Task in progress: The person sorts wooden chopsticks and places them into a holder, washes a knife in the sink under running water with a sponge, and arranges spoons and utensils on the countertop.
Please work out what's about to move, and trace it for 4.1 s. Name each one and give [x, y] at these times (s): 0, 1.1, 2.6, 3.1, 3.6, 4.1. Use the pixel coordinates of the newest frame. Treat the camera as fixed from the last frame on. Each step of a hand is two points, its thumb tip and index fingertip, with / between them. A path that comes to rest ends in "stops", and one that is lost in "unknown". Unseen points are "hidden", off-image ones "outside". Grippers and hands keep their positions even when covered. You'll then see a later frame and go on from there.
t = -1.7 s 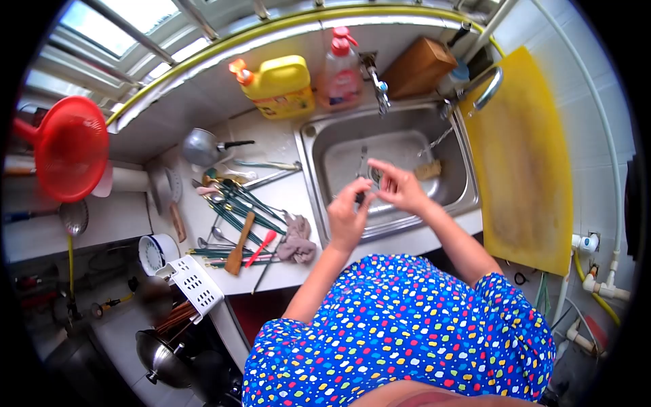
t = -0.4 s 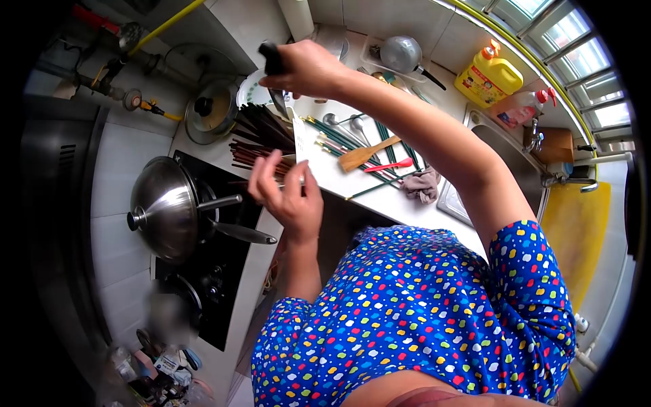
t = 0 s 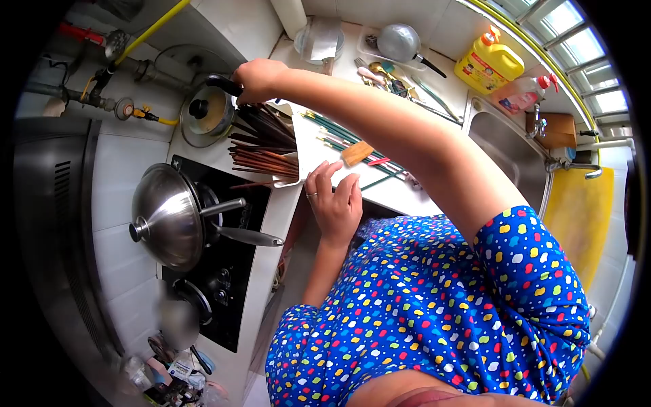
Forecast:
black-handled knife: [240, 91] [218, 99] stops
bunch of metal spoons: [337, 125] [337, 125] [416, 115] [442, 142] [433, 132] [455, 140]
left hand: [354, 183]/[355, 177] [346, 162]/[342, 159] [412, 136]/[409, 128] [370, 107]/[376, 95] [381, 131]/[391, 129] [364, 90]/[367, 85]
right hand: [242, 100]/[243, 90] [434, 191]/[431, 182] [398, 151]/[401, 124] [431, 163]/[423, 168] [411, 160]/[415, 148] [436, 162]/[433, 164]

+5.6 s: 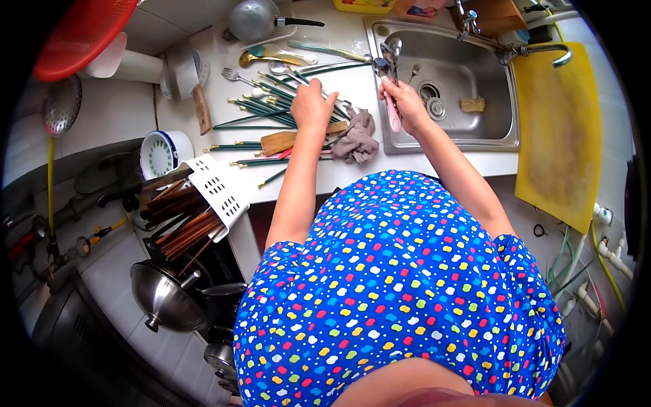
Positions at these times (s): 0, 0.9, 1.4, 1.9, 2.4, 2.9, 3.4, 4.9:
wooden spatula: [292, 137] [292, 137] [292, 137] [284, 139] [134, 178] [148, 176] [162, 177] [166, 166]
bunch of metal spoons: [389, 77] [368, 86] [385, 92] [389, 91] [389, 91] [393, 91] [390, 89] [406, 100]
left hand: [332, 94]/[318, 89] [361, 152]/[353, 143] [281, 146]/[274, 130] [304, 133]/[305, 128] [133, 164]/[133, 170] [139, 171]/[125, 182] [156, 177]/[146, 175] [297, 118]/[289, 118]
right hand: [383, 78]/[379, 89] [360, 97]/[359, 108] [376, 98]/[375, 108] [380, 101]/[379, 109] [379, 99]/[378, 108] [383, 100]/[381, 108] [382, 97]/[380, 106] [398, 108]/[393, 116]

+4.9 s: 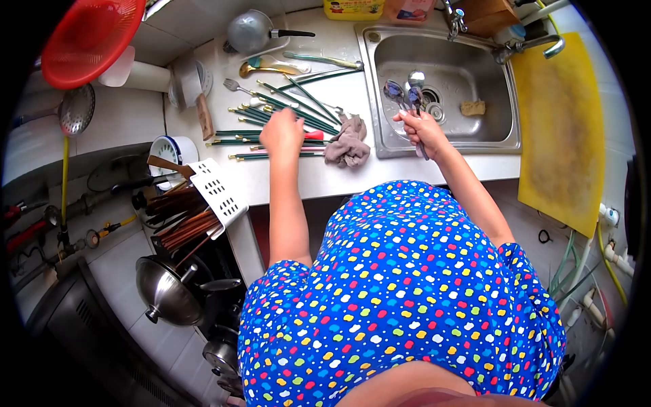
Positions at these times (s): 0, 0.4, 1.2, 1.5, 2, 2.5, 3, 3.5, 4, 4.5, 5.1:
bunch of metal spoons: [409, 104] [417, 107] [408, 103] [409, 105] [413, 105] [402, 100] [397, 83] [401, 85] [410, 89] [414, 92] [454, 102]
red plastic spoon: [308, 135] [308, 135] [308, 135] [308, 135] [308, 135] [308, 135] [308, 135] [308, 135] [308, 135] [308, 135] [320, 125]
green chopsticks with gold tips: [290, 110] [290, 110] [290, 110] [290, 110] [290, 110] [290, 110] [290, 110] [290, 110] [274, 119] [288, 120] [288, 120]
long thin metal spoon: [331, 74] [331, 74] [340, 72] [345, 81] [345, 91] [343, 101] [359, 75] hidden hidden hidden hidden
left hand: [301, 122]/[293, 121] [314, 76]/[313, 73] [323, 73]/[323, 70] [323, 78]/[325, 75] [331, 101]/[334, 95] [338, 103]/[336, 99] [384, 82]/[375, 78] [393, 120]/[379, 94] [346, 120]/[325, 100] [270, 112]/[268, 110] [324, 125]/[321, 121]
right hand: [401, 112]/[396, 120] [408, 115]/[403, 122] [398, 112]/[394, 119] [400, 113]/[395, 120] [403, 115]/[398, 121] [392, 112]/[388, 117] [379, 98]/[384, 103] [389, 94]/[388, 103] [400, 94]/[399, 104] [404, 97]/[402, 106] [445, 105]/[439, 115]

